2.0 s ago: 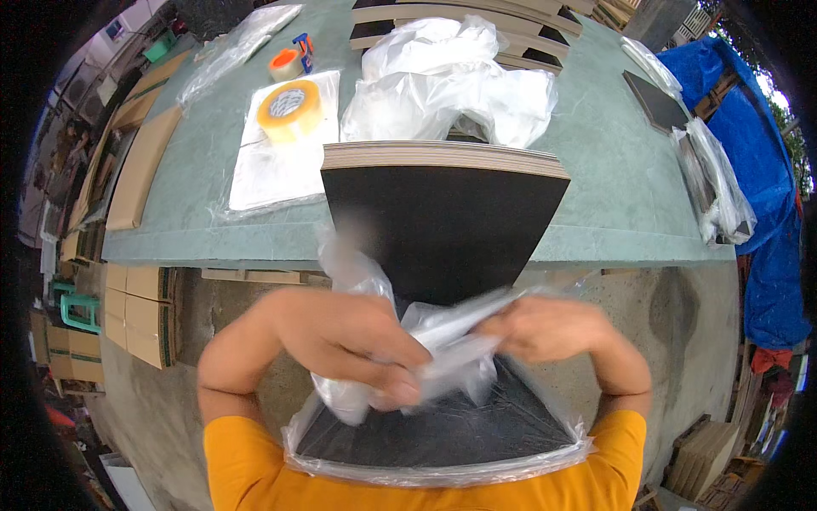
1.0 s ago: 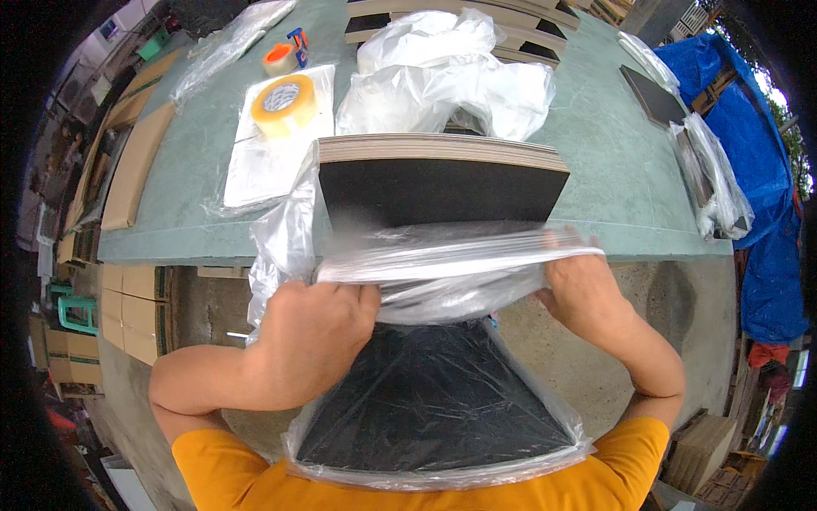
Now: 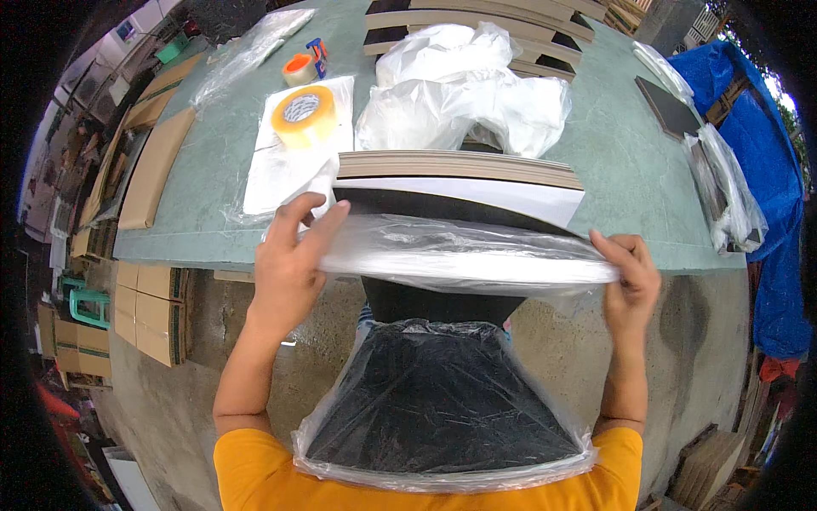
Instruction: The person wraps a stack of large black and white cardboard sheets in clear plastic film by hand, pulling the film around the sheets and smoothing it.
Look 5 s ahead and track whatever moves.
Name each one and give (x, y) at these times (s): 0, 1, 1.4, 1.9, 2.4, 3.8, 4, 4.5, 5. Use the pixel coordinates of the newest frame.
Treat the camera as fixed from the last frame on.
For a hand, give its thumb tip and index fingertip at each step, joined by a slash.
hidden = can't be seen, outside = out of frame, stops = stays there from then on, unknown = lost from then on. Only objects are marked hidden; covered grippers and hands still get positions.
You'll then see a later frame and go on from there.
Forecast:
black and white cardboard sheet: (449, 253) (436, 404) (434, 397) (441, 414) stops
clear plastic bag: (462, 258) (436, 410) (434, 409) (442, 425) stops
clear plastic bag: hidden hidden hidden hidden (474, 289) (469, 295) (462, 300) (495, 287) (467, 341)
bunch of clear plastic bags: (313, 198) (329, 334) (338, 334) (475, 287) (438, 285) (332, 254) (345, 273) (335, 259) (349, 343)
left hand: (308, 250)/(338, 203) (386, 322)/(377, 314) (402, 454)/(409, 451) (484, 275)/(472, 188) (424, 250)/(426, 201) (456, 314)/(447, 307) (430, 302)/(418, 298) (487, 328)/(470, 321) (415, 350)/(421, 343)
right hand: (601, 275)/(598, 238) (507, 330)/(503, 328) (512, 457)/(458, 444) (484, 303)/(478, 250) (503, 313)/(503, 298) (491, 327)/(483, 331) (525, 309)/(515, 322) (557, 267)/(543, 278) (506, 391)/(478, 370)

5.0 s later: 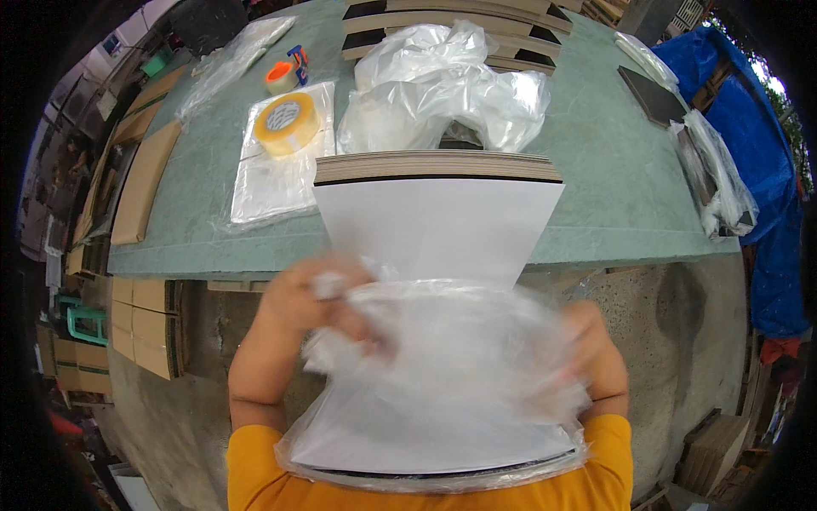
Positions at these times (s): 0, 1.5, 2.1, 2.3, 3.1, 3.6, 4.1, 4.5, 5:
black and white cardboard sheet: (434, 230) (427, 296) (430, 397) (434, 420) (434, 409) stops
clear plastic bag: (453, 339) (429, 305) (431, 402) (432, 423) (435, 417) stops
clear plastic bag: hidden hidden hidden hidden (467, 311) (458, 299) (400, 251) (451, 322) (447, 343)
bunch of clear plastic bags: (334, 345) (279, 330) (295, 304) (314, 303) (343, 313) (332, 291) (305, 309) (324, 286) (479, 425)
left hand: (400, 349)/(406, 342) (305, 309)/(317, 281) (350, 360)/(349, 344) (419, 402)/(416, 391) (458, 319)/(446, 307) (438, 281)/(410, 264) (280, 221)/(278, 222) (449, 325)/(445, 295) (394, 343)/(415, 335)
right hand: (495, 387)/(466, 367) (587, 298)/(574, 283) (564, 336)/(538, 343) (470, 429)/(433, 406) (483, 264)/(478, 235) (483, 297)/(486, 297) (508, 288)/(506, 302) (520, 269)/(507, 260) (498, 423)/(498, 399)

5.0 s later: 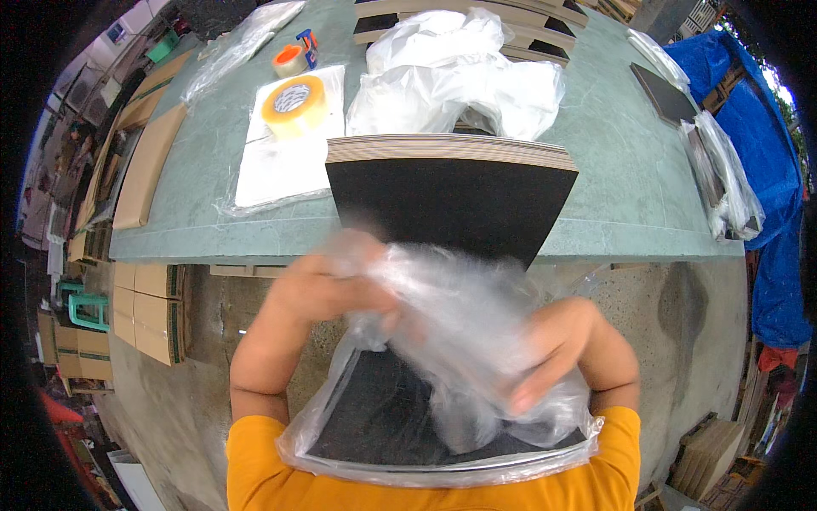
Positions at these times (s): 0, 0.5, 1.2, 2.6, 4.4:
black and white cardboard sheet: (447, 211) (447, 211) (447, 298) (434, 406) (445, 399)
clear plastic bag: (460, 332) (484, 271) (447, 306) (435, 413) (444, 410)
clear plastic bag: hidden (346, 281) (300, 337) (340, 307) (476, 293)
left hand: (407, 330)/(427, 323) (378, 351)/(369, 344) (297, 303)/(316, 272) (423, 368)/(425, 363) (466, 285)/(448, 287)
right hand: (509, 416)/(507, 392) (582, 230)/(580, 219) (596, 301)/(575, 279) (470, 392)/(443, 372) (504, 256)/(500, 270)

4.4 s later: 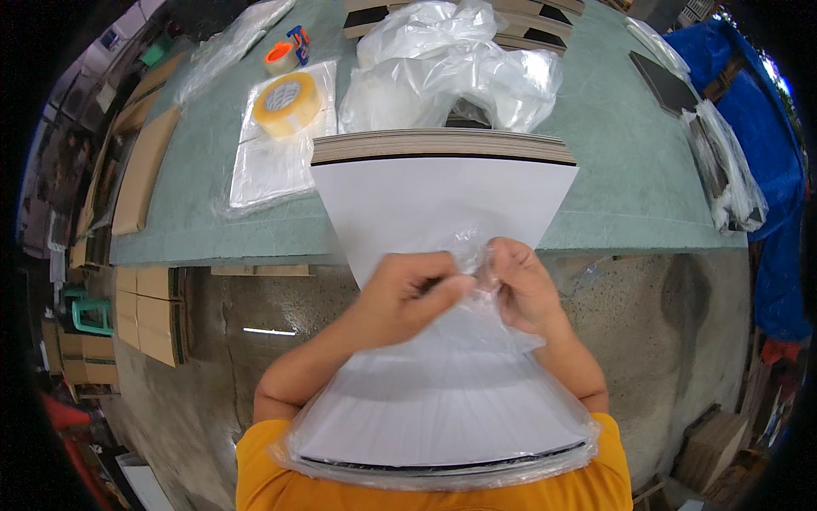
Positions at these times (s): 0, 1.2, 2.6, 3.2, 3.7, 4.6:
black and white cardboard sheet: (440, 211) (440, 211) (441, 382) (437, 399) (436, 370) (444, 400)
clear plastic bag: (470, 294) (472, 323) (441, 390) (438, 406) (435, 378) (443, 408)
bunch of clear plastic bags: (425, 32) (425, 32) (425, 32) (425, 32) (454, 25) (446, 251)
left hand: (459, 286)/(441, 288) (400, 385)/(397, 374) (367, 311)/(371, 311) (406, 358)/(418, 350) (432, 19)/(425, 5) (349, 232)/(370, 188)
right hand: (498, 255)/(494, 269) (506, 336)/(498, 301) (505, 318)/(501, 317) (460, 380)/(438, 373) (443, 343)/(429, 336) (506, 274)/(499, 247)

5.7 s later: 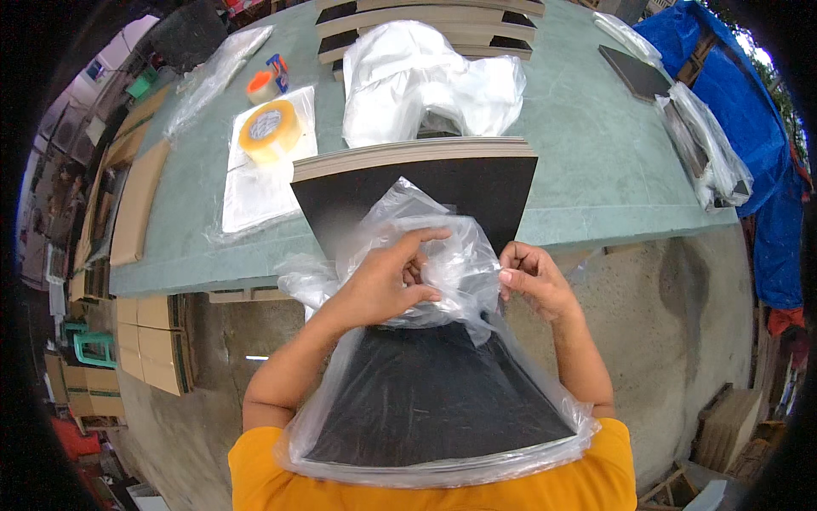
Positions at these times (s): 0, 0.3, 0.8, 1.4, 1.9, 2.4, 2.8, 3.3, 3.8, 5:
clear plastic bag: hidden hidden hidden (425, 266) (436, 265) (444, 262) (446, 248) (429, 282) (442, 280) (458, 322)
bunch of clear plastic bags: (421, 255) (415, 271) (420, 280) (394, 279) (256, 326) (370, 315) (348, 294) (275, 285) (378, 324) (368, 300)
left hand: (435, 298)/(444, 235) (427, 276)/(439, 227) (446, 303)/(453, 237) (413, 312)/(422, 263) (218, 301)/(216, 277) (412, 257)/(408, 268) (384, 244)/(369, 239) (270, 223)/(266, 234) (418, 281)/(409, 282) (375, 392)/(393, 385)
right hand: (500, 273)/(495, 275) (474, 267)/(473, 260) (472, 269)/(480, 274) (453, 281)/(441, 283) (492, 268)/(487, 263) (505, 318)/(494, 305) (468, 266)/(470, 275) (476, 275)/(480, 279) (460, 259)/(457, 283) (490, 328)/(499, 314)

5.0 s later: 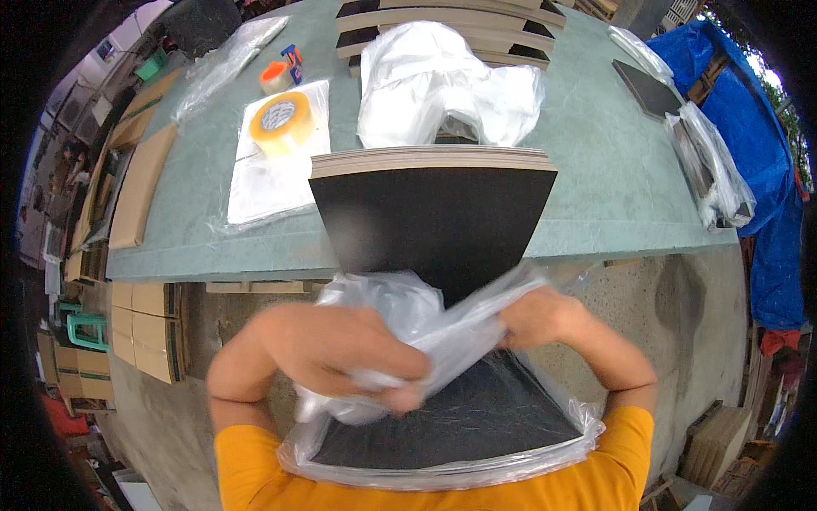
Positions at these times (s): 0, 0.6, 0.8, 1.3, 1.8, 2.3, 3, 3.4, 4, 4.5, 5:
black and white cardboard sheet: (431, 227) (431, 227) (431, 227) (431, 227) (423, 254) (431, 342) (427, 403) (424, 395) (435, 404) stops
clear plastic bag: (466, 330) (481, 297) (449, 279) (407, 243) (433, 252) (431, 345) (428, 411) (424, 403) (436, 414) stops
bunch of clear plastic bags: (377, 304) (360, 305) (362, 312) (301, 304) (297, 287) (322, 322) (322, 330) (323, 326) (396, 312) (400, 300) (422, 292)
left hand: (385, 399)/(403, 392) (386, 371)/(383, 362) (348, 307)/(358, 290) (280, 234)/(277, 226) (286, 253)/(309, 204) (362, 324)/(360, 321) (369, 323)/(361, 311) (357, 398)/(366, 383) (395, 270)/(393, 234) (395, 279)/(398, 265) (462, 311)/(451, 249)
right hand: (494, 335)/(504, 321) (520, 293)/(508, 272) (537, 310)/(535, 302) (547, 243)/(543, 221) (588, 254)/(581, 212) (490, 318)/(485, 315) (481, 362)/(468, 353) (525, 426)/(470, 409) (439, 300)/(424, 298) (424, 336)/(429, 327) (441, 280)/(442, 286)

